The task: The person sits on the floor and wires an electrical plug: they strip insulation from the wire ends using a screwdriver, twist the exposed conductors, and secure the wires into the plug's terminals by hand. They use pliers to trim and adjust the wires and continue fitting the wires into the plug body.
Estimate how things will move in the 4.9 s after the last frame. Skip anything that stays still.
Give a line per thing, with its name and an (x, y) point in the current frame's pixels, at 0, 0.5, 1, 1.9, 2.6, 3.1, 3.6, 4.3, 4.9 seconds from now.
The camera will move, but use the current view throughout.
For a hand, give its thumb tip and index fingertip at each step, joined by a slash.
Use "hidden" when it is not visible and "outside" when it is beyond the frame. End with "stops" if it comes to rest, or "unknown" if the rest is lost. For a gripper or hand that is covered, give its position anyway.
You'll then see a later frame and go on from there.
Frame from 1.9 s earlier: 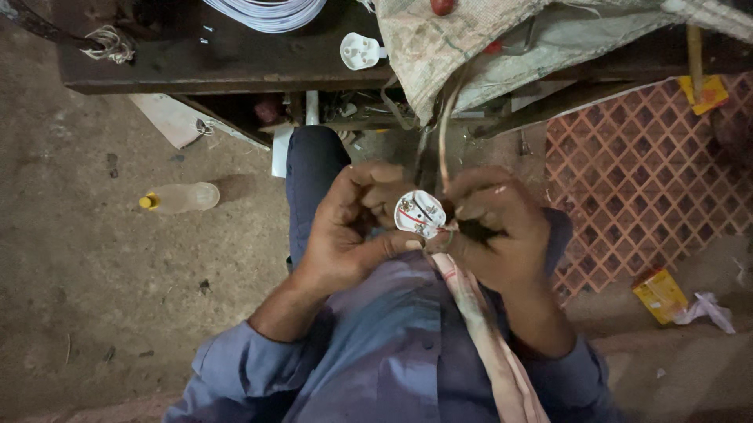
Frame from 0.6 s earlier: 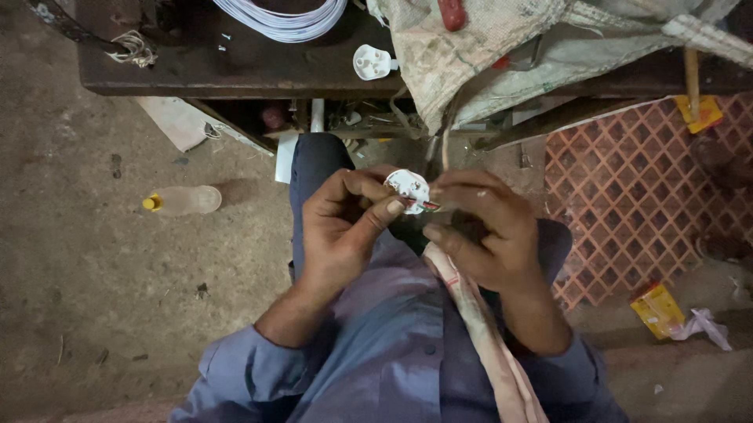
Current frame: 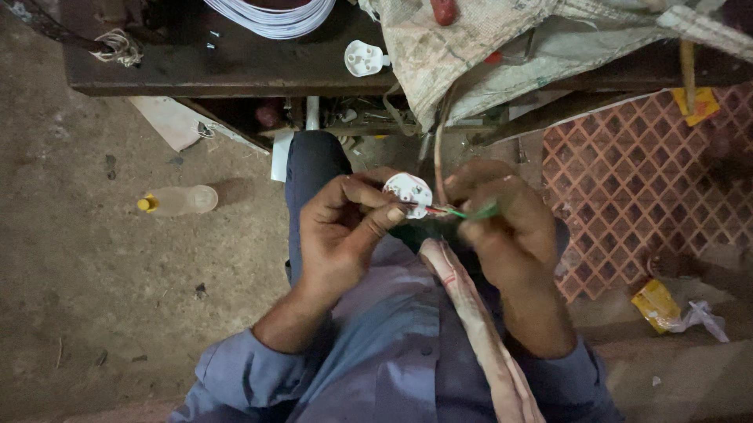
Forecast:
white plug base with terminals: (407, 195) (422, 202) (425, 203) (420, 207) (420, 204) (423, 196) (419, 200) (425, 199) (421, 189)
beige power cord with colored wires: (439, 153) (444, 141) (444, 145) (441, 148) (442, 145) (450, 141) (442, 143) (447, 144) (459, 144)
left hand: (398, 211)/(387, 209) (413, 231)/(403, 221) (414, 235)/(404, 226) (395, 222)/(394, 218) (398, 226)/(392, 194) (403, 224)/(405, 207) (418, 244)/(400, 227) (421, 235)/(404, 176) (411, 206)/(404, 186)
right hand: (466, 222)/(466, 206) (428, 228)/(451, 193) (429, 223)/(455, 202) (419, 236)/(441, 195) (421, 231)/(444, 199) (419, 221)/(449, 202) (422, 238)/(448, 202) (428, 231)/(453, 204) (422, 219)/(436, 212)

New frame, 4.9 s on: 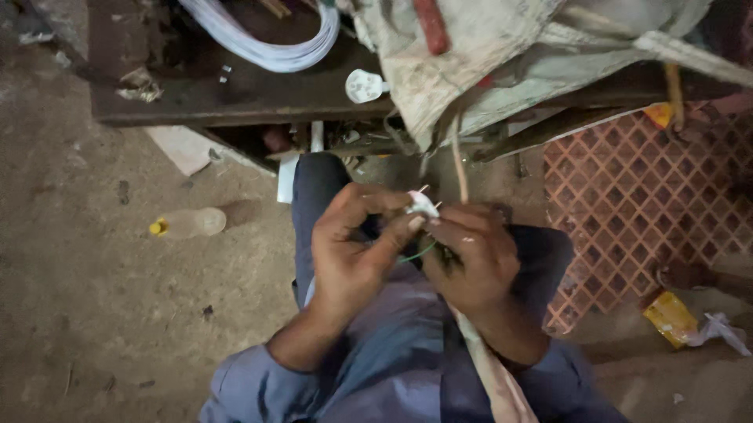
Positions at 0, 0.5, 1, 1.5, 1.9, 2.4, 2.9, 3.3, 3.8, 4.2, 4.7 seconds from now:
white plug base with terminals: (422, 206) (369, 193) (369, 184) (370, 191) (418, 209) (413, 222) (410, 221) (415, 219) (414, 212) (418, 211) (424, 202)
beige power cord with colored wires: (458, 162) (427, 156) (428, 144) (426, 157) (447, 157) (445, 155) (440, 158) (443, 159) (446, 153) (445, 155) (444, 164)
left hand: (414, 223)/(406, 204) (366, 190)/(363, 182) (361, 178)/(359, 170) (359, 193)/(361, 184) (407, 233)/(403, 228) (398, 220)/(394, 216) (391, 219)/(388, 215) (399, 229)/(391, 210) (398, 224)/(400, 205) (399, 230)/(401, 227) (413, 225)/(408, 178)
right hand: (425, 234)/(438, 227) (394, 225)/(392, 218) (388, 218)/(390, 213) (384, 226)/(396, 207) (426, 235)/(443, 210) (431, 245)/(439, 209) (433, 237)/(442, 206) (433, 234)/(450, 213) (426, 229)/(441, 213) (429, 225)/(448, 205) (441, 214)/(463, 207)

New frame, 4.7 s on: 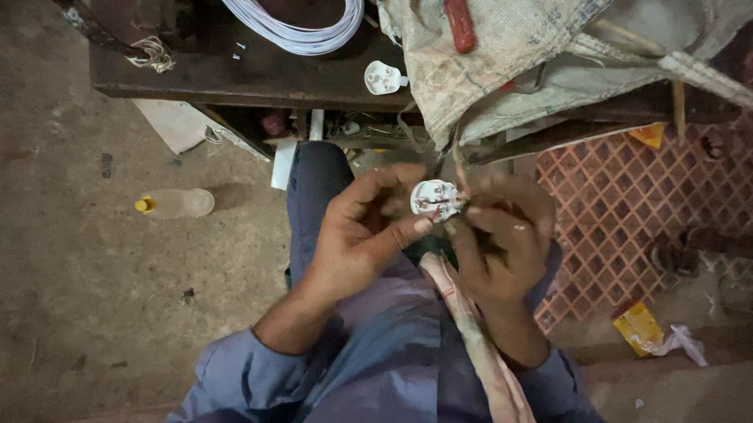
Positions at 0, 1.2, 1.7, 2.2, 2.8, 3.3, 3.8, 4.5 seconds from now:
white plug base with terminals: (435, 201) (476, 219) (471, 225) (472, 221) (459, 227) (461, 233) (463, 229) (464, 220)
left hand: (422, 224)/(421, 176) (466, 245)/(473, 198) (463, 249)/(471, 212) (463, 249)/(463, 190) (455, 254)/(472, 206) (460, 262)/(468, 212) (458, 257)/(468, 206) (453, 242)/(472, 196)
right hand: (451, 214)/(476, 210) (501, 219)/(501, 203) (480, 228)/(491, 210) (484, 224)/(490, 218) (467, 237)/(471, 232) (475, 247)/(479, 237) (477, 246)/(483, 234) (477, 238)/(477, 226)

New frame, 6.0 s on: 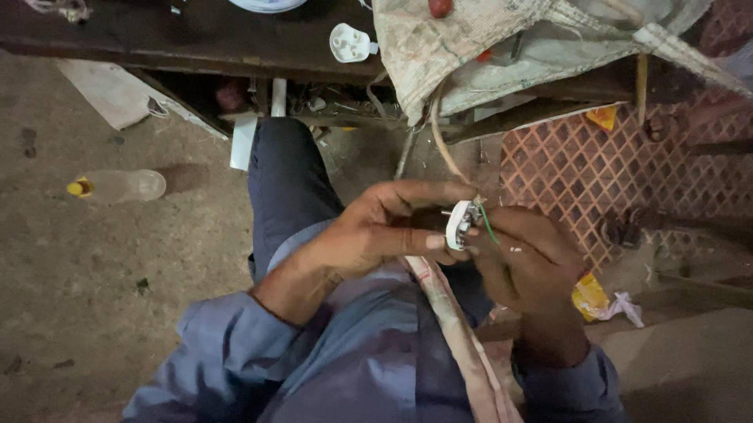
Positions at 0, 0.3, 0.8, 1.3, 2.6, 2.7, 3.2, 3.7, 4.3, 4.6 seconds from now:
white plug base with terminals: (460, 224) (459, 223) (451, 220) (451, 220) (450, 222) (450, 222) (443, 223) stops
left hand: (438, 241)/(470, 196) (443, 245)/(467, 192) (438, 236)/(461, 191) (436, 229)/(461, 188) (437, 236)/(459, 196) (435, 237)/(458, 196) (425, 234)/(452, 195) (430, 241)/(456, 198) stops
right hand: (464, 237)/(474, 230) (469, 238)/(476, 228) (462, 240)/(474, 226) (456, 228)/(468, 220) (457, 236)/(474, 222) (455, 234)/(475, 225) (453, 236)/(461, 221) (444, 234)/(461, 234) (449, 241)/(465, 229) (453, 237)/(468, 222)

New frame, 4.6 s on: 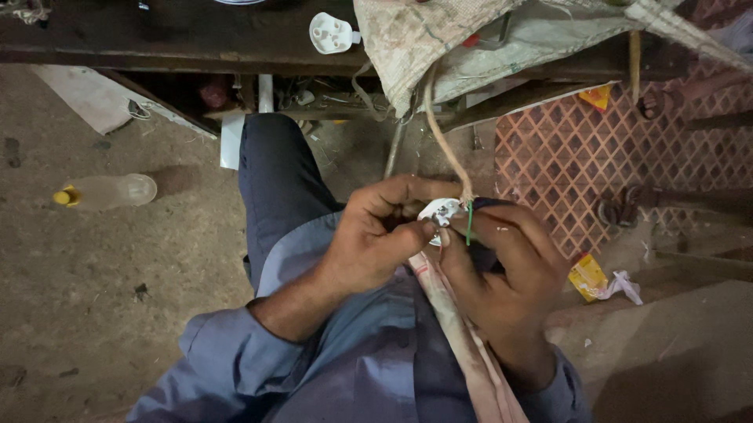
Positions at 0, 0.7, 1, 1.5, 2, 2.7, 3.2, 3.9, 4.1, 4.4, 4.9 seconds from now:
white plug base with terminals: (440, 219) (440, 223) (441, 225) (436, 226) (408, 205) (405, 202) (408, 205) (420, 209) (421, 209) (408, 205) (389, 198)
beige power cord with colored wires: (440, 139) (440, 141) (442, 142) (445, 150) (430, 138) (428, 137) (430, 139) (434, 139) (435, 139) (430, 140) (418, 143)
left hand: (425, 229)/(453, 193) (433, 231)/(452, 199) (428, 232)/(452, 201) (422, 234)/(448, 206) (397, 213)/(413, 184) (393, 207)/(409, 176) (397, 206)/(412, 179) (411, 214)/(426, 178) (411, 216)/(428, 178) (402, 212)/(415, 181) (377, 199)/(393, 175)
right hand: (448, 230)/(463, 215) (449, 234)/(468, 219) (445, 237)/(469, 226) (446, 244)/(470, 228) (564, 200)/(584, 192) (479, 206)/(489, 194) (466, 208)/(478, 202) (457, 215)/(474, 200) (458, 215)/(473, 198) (462, 212)/(478, 197) (448, 195)/(456, 183)

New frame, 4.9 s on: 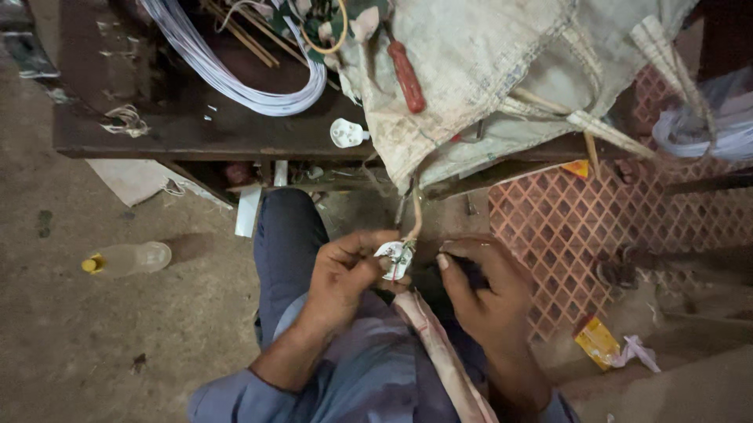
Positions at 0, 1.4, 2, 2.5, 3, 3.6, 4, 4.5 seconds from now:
white plug base with terminals: (394, 260) (401, 237) (403, 236) (400, 237) stops
red-handled screwdriver: (404, 71) (543, 307) (527, 310) (522, 314) (529, 299) (518, 304) (521, 303) (522, 299)
left hand: (383, 261)/(397, 239) (397, 243)/(405, 219) (402, 243)/(410, 219) (400, 246)/(408, 222) (397, 250)/(407, 226) stops
right hand: (445, 256)/(452, 245) (590, 311)/(598, 301) (581, 321)/(584, 306) (584, 328)/(579, 307) (598, 336)/(585, 309) (591, 348)/(578, 318) (582, 347)/(571, 314) (582, 349)/(575, 316)

